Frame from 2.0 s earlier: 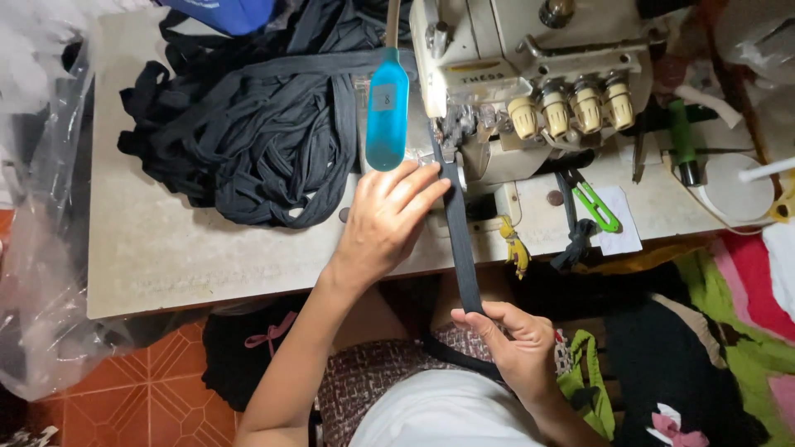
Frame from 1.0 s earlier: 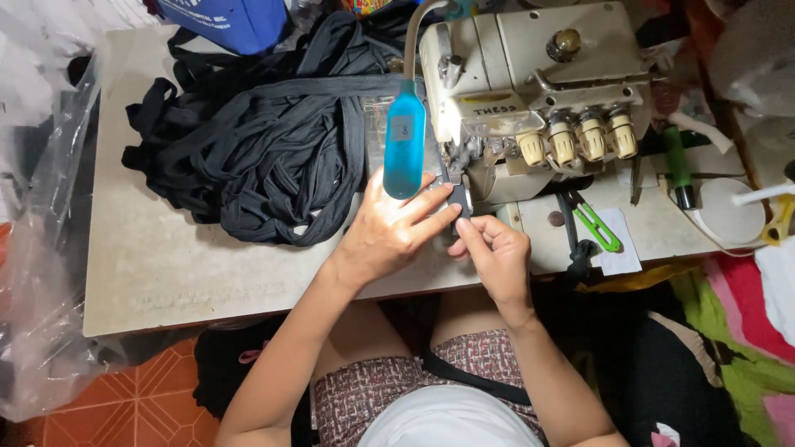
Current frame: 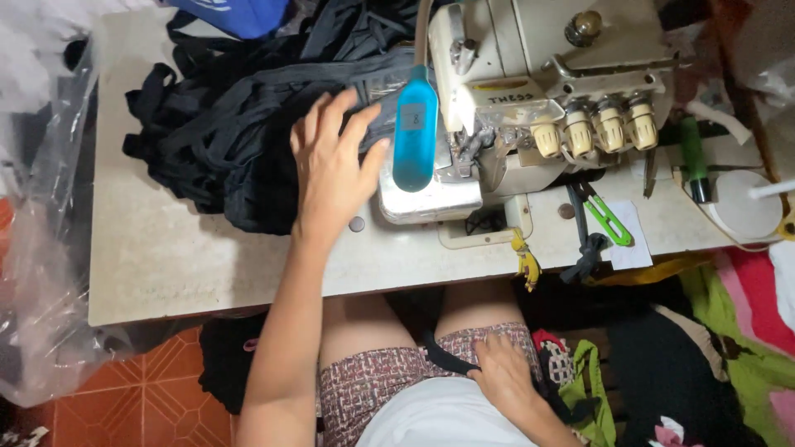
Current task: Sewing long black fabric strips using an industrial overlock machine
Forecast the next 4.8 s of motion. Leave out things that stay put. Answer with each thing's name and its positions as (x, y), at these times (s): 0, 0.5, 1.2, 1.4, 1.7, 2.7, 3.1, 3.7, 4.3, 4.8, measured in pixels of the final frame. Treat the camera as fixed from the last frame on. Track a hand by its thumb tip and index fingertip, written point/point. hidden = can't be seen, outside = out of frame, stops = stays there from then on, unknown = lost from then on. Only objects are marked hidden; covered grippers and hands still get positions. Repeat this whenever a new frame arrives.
black fabric strip: (452, 361) (444, 348) (396, 362) (395, 348) (466, 334) (498, 285) (489, 287) (494, 282) (474, 265) (478, 267)
left hand: (379, 140)/(376, 117) (412, 352)/(424, 335) (246, 316)/(255, 303) (216, 285)/(220, 277) (467, 329)/(480, 315) (461, 271)/(471, 258) (479, 272)/(468, 221) (488, 259)/(488, 242) (460, 189)/(463, 174) (449, 185)/(451, 178)
right hand: (466, 363)/(477, 353) (440, 377)/(449, 377) (525, 390)/(516, 380) (557, 355)/(550, 345) (452, 343)/(448, 297) (508, 296)/(516, 306) (474, 314)/(493, 300) (475, 296)/(494, 279) (462, 331)/(469, 322) (473, 345)/(501, 360)

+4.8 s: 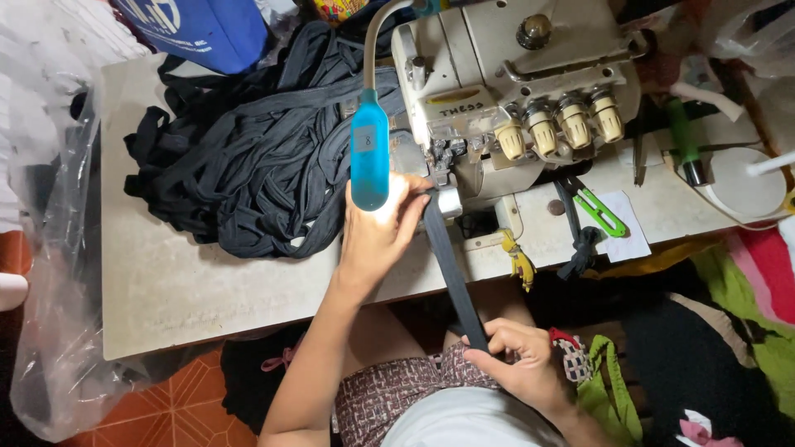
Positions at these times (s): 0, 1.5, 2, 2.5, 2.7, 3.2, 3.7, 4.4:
black fabric strip: (453, 276) (459, 274) (456, 261) (447, 232) (445, 229) (453, 271) (456, 279) (457, 268)
left hand: (422, 197)/(422, 191) (426, 243)/(437, 201) (427, 259)/(444, 213) (432, 255)/(450, 213) (431, 243)/(452, 203) (432, 344)/(444, 322) (472, 398)/(479, 387) (465, 397)/(468, 398)
right hand: (465, 353)/(494, 365) (466, 361)/(473, 367) (465, 310)/(455, 321) (455, 246)/(447, 258) (461, 242)/(450, 250) (463, 380)/(467, 377) (467, 409)/(476, 414) (458, 392)/(454, 372)

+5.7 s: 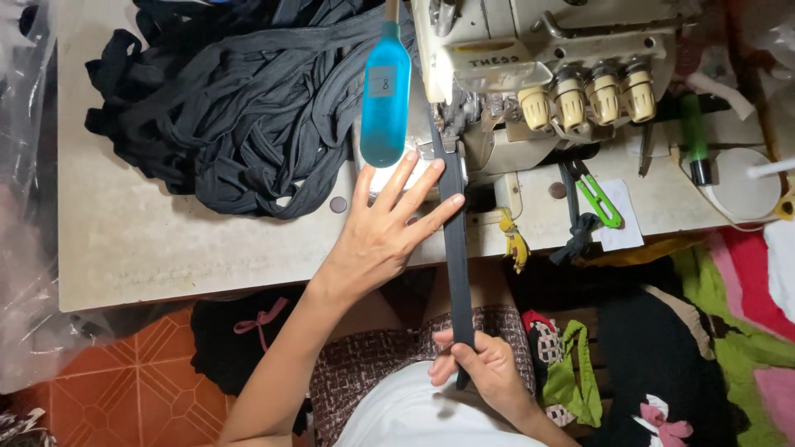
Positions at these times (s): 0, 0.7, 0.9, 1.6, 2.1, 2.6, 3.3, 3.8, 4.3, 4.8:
black fabric strip: (457, 255) (457, 213) (458, 201) (457, 210) (461, 214) (453, 186) (451, 145) (407, 139) (362, 132) (362, 160)
green thread snips: (596, 197) (596, 197) (596, 197) (596, 197) (596, 197) (596, 197) (596, 197) (596, 197) (596, 183) (536, 226)
left hand: (408, 213)/(460, 195) (417, 209)/(455, 184) (420, 202)/(453, 183) (472, 258)/(466, 257) (432, 214)/(446, 199) (430, 199)/(452, 186) (420, 190)/(446, 162) (402, 121)/(396, 72) (354, 145)/(348, 152) (378, 181)/(355, 156)
right hand: (456, 346)/(436, 338) (452, 273)/(459, 264) (454, 257)/(459, 253) (461, 283)/(469, 247) (468, 285)/(463, 284) (456, 228)/(449, 227) (464, 161)/(467, 199) (564, 207)/(555, 234) (604, 198)/(610, 192) (536, 239)/(548, 207)

